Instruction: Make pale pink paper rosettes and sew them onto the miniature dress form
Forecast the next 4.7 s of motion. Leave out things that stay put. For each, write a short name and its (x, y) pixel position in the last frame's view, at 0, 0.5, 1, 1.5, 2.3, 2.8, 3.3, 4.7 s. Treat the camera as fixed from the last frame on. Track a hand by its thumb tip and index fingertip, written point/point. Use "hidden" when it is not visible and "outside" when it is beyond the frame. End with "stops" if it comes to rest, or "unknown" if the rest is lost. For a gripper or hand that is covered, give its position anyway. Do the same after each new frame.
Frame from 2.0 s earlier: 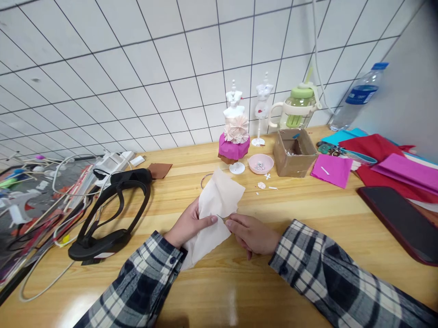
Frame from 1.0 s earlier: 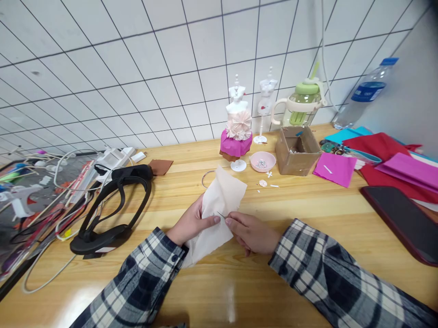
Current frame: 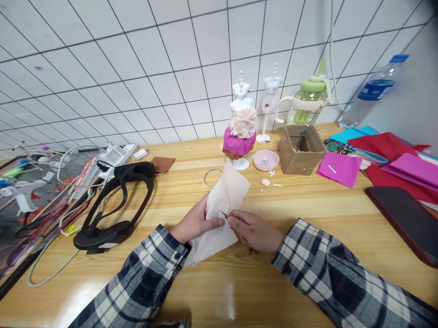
pale pink square paper sheet: (229, 191) (229, 190) (225, 195) (224, 196) (222, 192) (217, 198) (223, 198) (225, 192)
left hand: (226, 222)/(224, 192) (217, 210)/(216, 201) (222, 214)/(223, 213) (222, 216)/(222, 216) (222, 218)/(223, 214) (223, 221)/(229, 209) (221, 208)/(224, 220) (218, 207)/(227, 210)
right hand: (226, 220)/(230, 229) (227, 218)/(232, 229) (227, 217)/(233, 229) (226, 220)/(235, 232) (227, 220)/(232, 230) (232, 214)/(237, 224) (232, 214)/(242, 227) (231, 213)/(240, 227)

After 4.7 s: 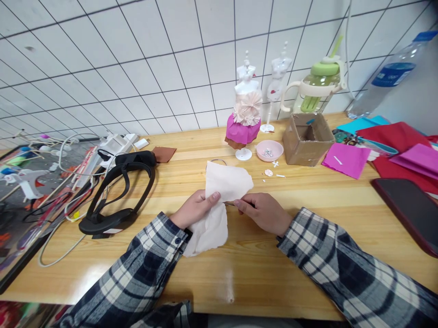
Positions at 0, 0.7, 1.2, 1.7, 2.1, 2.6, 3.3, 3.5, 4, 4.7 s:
pale pink paper piece with a creased edge: (207, 231) (210, 235) (212, 236) (212, 235) (214, 238) (210, 236) (216, 238) stops
left hand: (220, 195)/(229, 199) (229, 214)/(234, 200) (230, 217)/(236, 200) (230, 218)/(237, 198) (232, 220)/(239, 202) (230, 215)/(236, 205) (230, 215)/(237, 199) stops
right hand: (233, 202)/(241, 216) (232, 203)/(239, 215) (232, 205)/(235, 213) (232, 206)/(238, 215) (231, 208)/(234, 215) (232, 204)/(237, 213) (234, 203)/(245, 216) (234, 203)/(245, 215) (231, 207)/(242, 220) (229, 210)/(235, 218)

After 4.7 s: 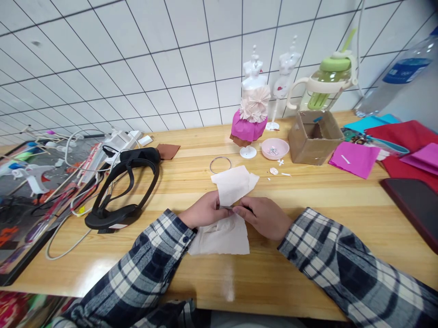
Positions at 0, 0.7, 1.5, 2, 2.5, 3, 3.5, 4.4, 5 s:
pale pink square paper sheet: (233, 185) (233, 185) (234, 185) (234, 188) (232, 193) (236, 194) (236, 199) (232, 201) (218, 174)
pale pink paper piece with a creased edge: (222, 236) (223, 237) (223, 240) (208, 266) (179, 164) (192, 164) (186, 161) stops
small black thread snips: (234, 207) (235, 207) (231, 209) (258, 198) (250, 192) (257, 187) (260, 178) (257, 185) (268, 172)
left hand: (234, 214)/(244, 198) (235, 215)/(243, 201) (235, 216)/(246, 202) (227, 237)/(239, 239) (160, 161)/(162, 152) (196, 176)/(184, 159) (225, 200)/(229, 210) (227, 201)/(238, 180) (227, 188)/(216, 169)
right hand: (234, 207)/(240, 216) (235, 207)/(243, 216) (233, 210)/(239, 218) (258, 196)/(256, 202) (252, 195)/(249, 190) (259, 188)/(260, 184) (255, 184)/(256, 183) (252, 188)/(245, 180) (260, 176)/(253, 171)

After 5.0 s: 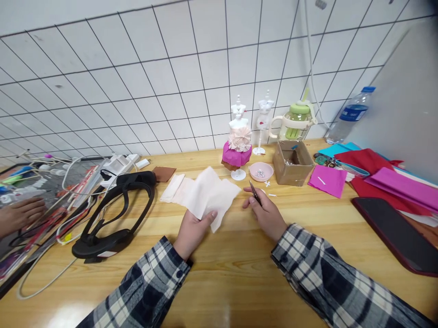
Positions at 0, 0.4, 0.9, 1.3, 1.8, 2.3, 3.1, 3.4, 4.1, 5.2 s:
pale pink square paper sheet: (211, 197) (221, 199) (216, 227) (216, 239) (217, 241) (215, 233) stops
small black thread snips: (255, 194) (254, 203) (241, 222) (240, 223) (245, 207) (249, 212) (245, 216) stops
left hand: (219, 211)/(209, 192) (226, 231)/(216, 198) (182, 198)/(217, 203) (214, 229)/(220, 225) (217, 223)/(221, 221) (214, 218)/(216, 217) stops
right hand: (249, 198)/(243, 193) (240, 209)/(247, 211) (236, 230)/(238, 229) (236, 229)/(235, 228) (240, 209)/(232, 206) (250, 204)/(256, 223) (243, 210)/(249, 226) (242, 210)/(250, 226) (243, 208)/(250, 225) (244, 209)/(254, 226)

